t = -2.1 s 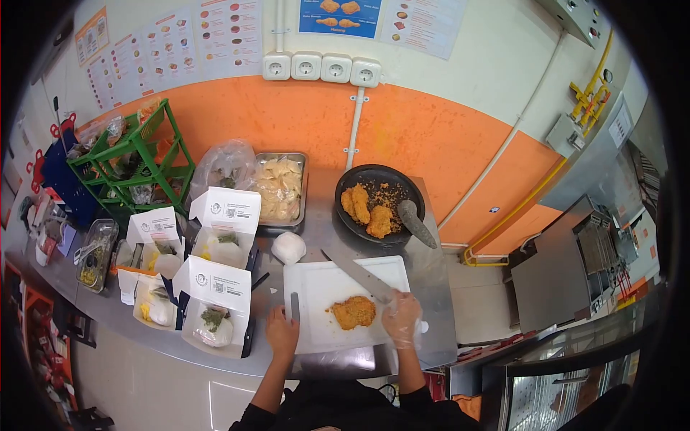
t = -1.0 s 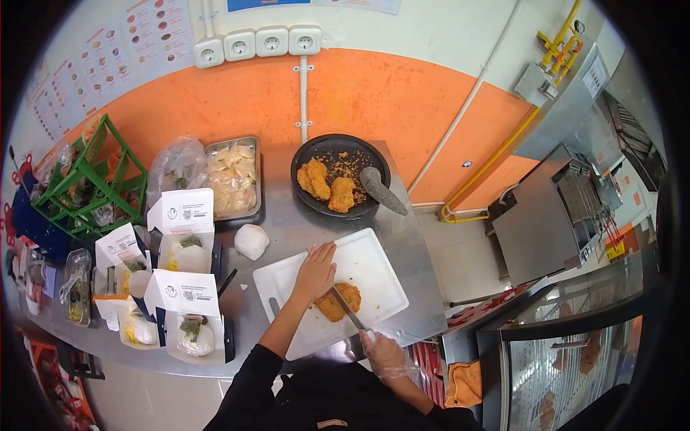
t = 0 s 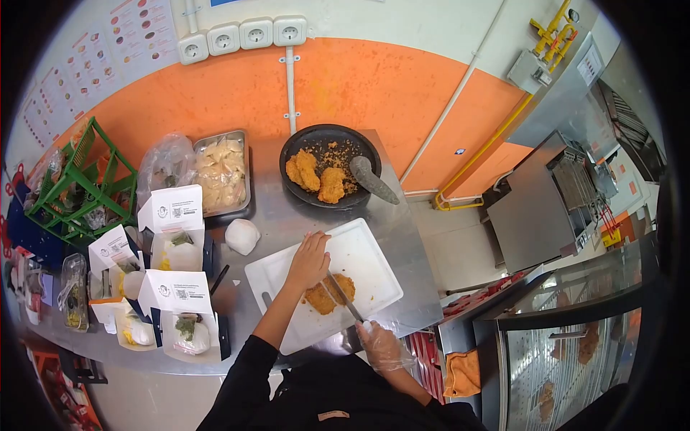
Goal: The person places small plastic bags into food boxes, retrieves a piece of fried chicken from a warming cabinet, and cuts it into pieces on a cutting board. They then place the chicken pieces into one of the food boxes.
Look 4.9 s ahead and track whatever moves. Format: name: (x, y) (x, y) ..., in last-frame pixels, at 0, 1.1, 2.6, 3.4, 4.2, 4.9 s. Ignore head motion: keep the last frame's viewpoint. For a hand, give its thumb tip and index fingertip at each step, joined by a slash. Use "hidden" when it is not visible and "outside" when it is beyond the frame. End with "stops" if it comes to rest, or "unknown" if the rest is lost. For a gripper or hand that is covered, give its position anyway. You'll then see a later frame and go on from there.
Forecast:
white-handled kitchen knife: (345, 300) (348, 297) (358, 294) (330, 308) stops
left hand: (327, 254)/(329, 237) (328, 255)/(331, 233) (343, 251)/(345, 224) (307, 264)/(309, 238) (300, 265)/(298, 239) (308, 256)/(299, 232)
right hand: (359, 326)/(370, 326) (361, 321)/(372, 322) (368, 316)/(376, 319) (341, 333)/(353, 333) (338, 335)/(352, 333) (338, 338)/(346, 333)

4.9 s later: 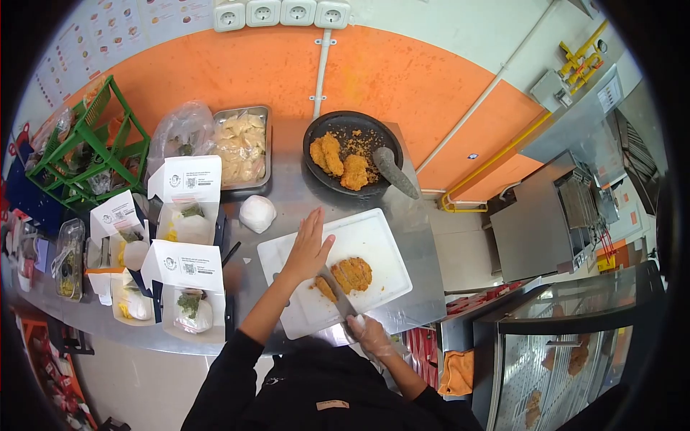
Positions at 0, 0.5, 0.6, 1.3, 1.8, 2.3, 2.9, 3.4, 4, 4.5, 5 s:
white-handled kitchen knife: (340, 298) (341, 287) (342, 283) (340, 288) (352, 281) (333, 294) (355, 287) (342, 295) (355, 282) (347, 285) (369, 275)
left hand: (330, 240)/(322, 214) (270, 300)/(264, 279) (269, 308)/(263, 289) (263, 357)/(260, 350) (266, 352)/(268, 356) (269, 352)/(270, 353) stops
right hand: (347, 326)/(354, 321) (357, 321)/(363, 320) (360, 319)/(363, 318) (362, 320)/(366, 320) (367, 318)/(373, 315) (356, 325)/(364, 320) (372, 319)/(380, 317) (365, 326)/(373, 324) (378, 312)/(382, 313) (368, 319)/(376, 317) (384, 310)/(383, 315)

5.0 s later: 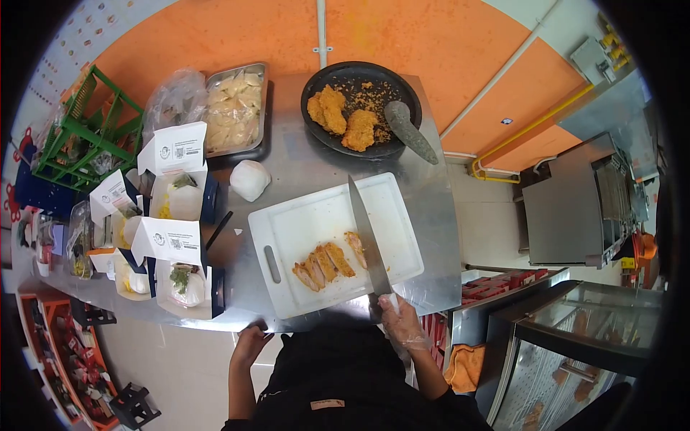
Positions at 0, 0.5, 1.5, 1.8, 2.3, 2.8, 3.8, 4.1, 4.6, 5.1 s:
white-handled kitchen knife: (372, 253) (353, 266) (337, 277) (342, 271) (345, 209) stops
broad fried chicken fillet: (329, 263) (329, 263) (329, 263) (329, 263) (329, 263) (323, 265) (270, 293) (114, 373) (90, 383) (187, 290)
left hand: (262, 333)/(261, 326) (261, 333)/(261, 328) (262, 334)/(266, 321) (262, 333)/(266, 319) (261, 332)/(262, 324) (246, 350)/(243, 332) (152, 333)/(159, 322) (153, 330)/(160, 322) (155, 310)/(155, 304) (162, 304)/(164, 294)
right hand: (383, 299)/(383, 302) (372, 310)/(383, 305) (363, 314)/(375, 304) (376, 303)/(383, 291) (375, 229)/(382, 211) (298, 288)/(319, 243) (251, 287)/(265, 273) (97, 374)/(94, 348) (76, 388)/(71, 359) (172, 299)/(180, 286)

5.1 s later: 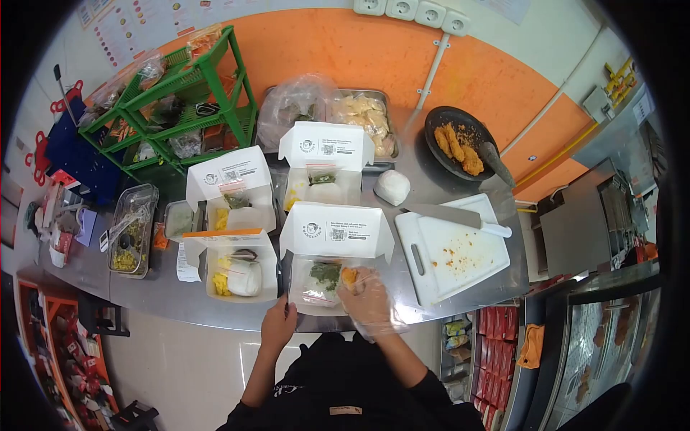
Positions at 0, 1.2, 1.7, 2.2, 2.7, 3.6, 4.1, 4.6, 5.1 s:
white-handled kitchen knife: (460, 218) (460, 218) (460, 218) (460, 218) (460, 218) (460, 218) (460, 218) (456, 217) (483, 246)
long fried chicken fillet: (454, 142) (454, 142) (454, 142) (454, 142) (454, 142) (460, 131) (461, 245) (466, 252) (466, 252)
small plastic bag of greens: (325, 275) (325, 275) (312, 271) (338, 264) stops
left hand: (294, 304)/(290, 294) (296, 307)/(292, 292) (292, 304)/(293, 298) (291, 304)/(293, 295) (291, 307)/(292, 314) (386, 354)/(366, 352) (442, 318)/(421, 311) (453, 307)/(436, 296) (497, 223)/(497, 208)
right hand: (342, 288)/(350, 275) (343, 294)/(344, 278) (320, 296)/(314, 283) (360, 263)/(361, 261) (361, 266)/(363, 258) (473, 139)/(473, 138) (482, 250)/(474, 234) (495, 228)/(492, 219) (507, 273)/(503, 276)

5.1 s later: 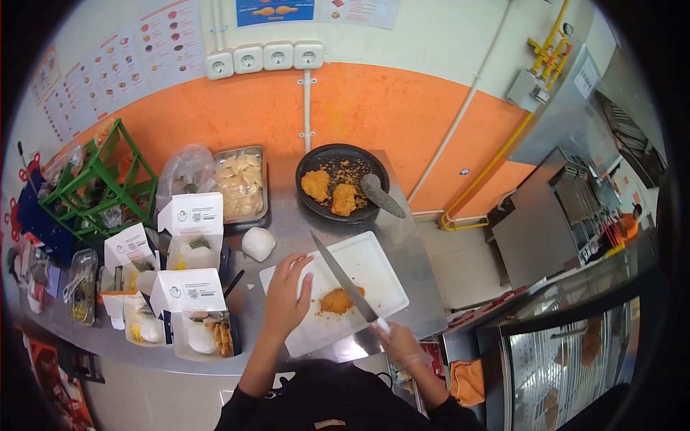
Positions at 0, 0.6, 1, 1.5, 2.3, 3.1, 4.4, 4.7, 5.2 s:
white-handled kitchen knife: (354, 293) (350, 311) (364, 307) (362, 307) (362, 305) (367, 304) (341, 315) stops
left hand: (312, 278)/(311, 261) (342, 267)/(343, 246) (354, 255)/(352, 237) (349, 263)/(347, 247) (348, 260)/(345, 238) (348, 261)/(349, 238) (333, 268)/(334, 245) (330, 266)/(330, 241) (323, 271)/(322, 246)
right hand: (372, 324)/(380, 324) (356, 335)/(368, 340) (369, 330)/(382, 332) (372, 330)/(384, 334) (371, 328)/(382, 329) (374, 324)/(385, 325) (346, 340)/(358, 343) stops

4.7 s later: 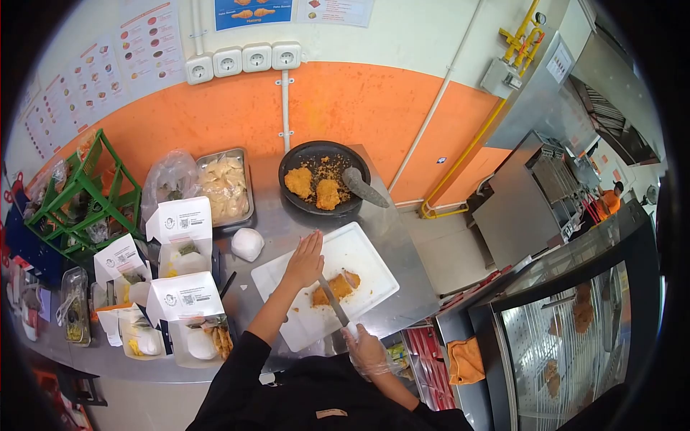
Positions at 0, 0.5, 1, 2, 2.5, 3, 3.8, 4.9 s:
white-handled kitchen knife: (335, 307) (332, 308) (348, 274) (339, 247) stops
left hand: (321, 259)/(319, 235) (314, 265)/(311, 241) (296, 337)/(297, 326) (279, 375)/(268, 370) (282, 374)/(269, 368) (283, 376)/(270, 370) (281, 376)/(264, 367) (280, 376)/(264, 368)
right hand: (344, 330)/(356, 330) (341, 330)/(353, 330) (361, 290)/(372, 286) (356, 284)/(350, 271) (357, 284)/(352, 271) (348, 289)/(346, 272) (349, 288)/(350, 271) (339, 281)/(328, 284)

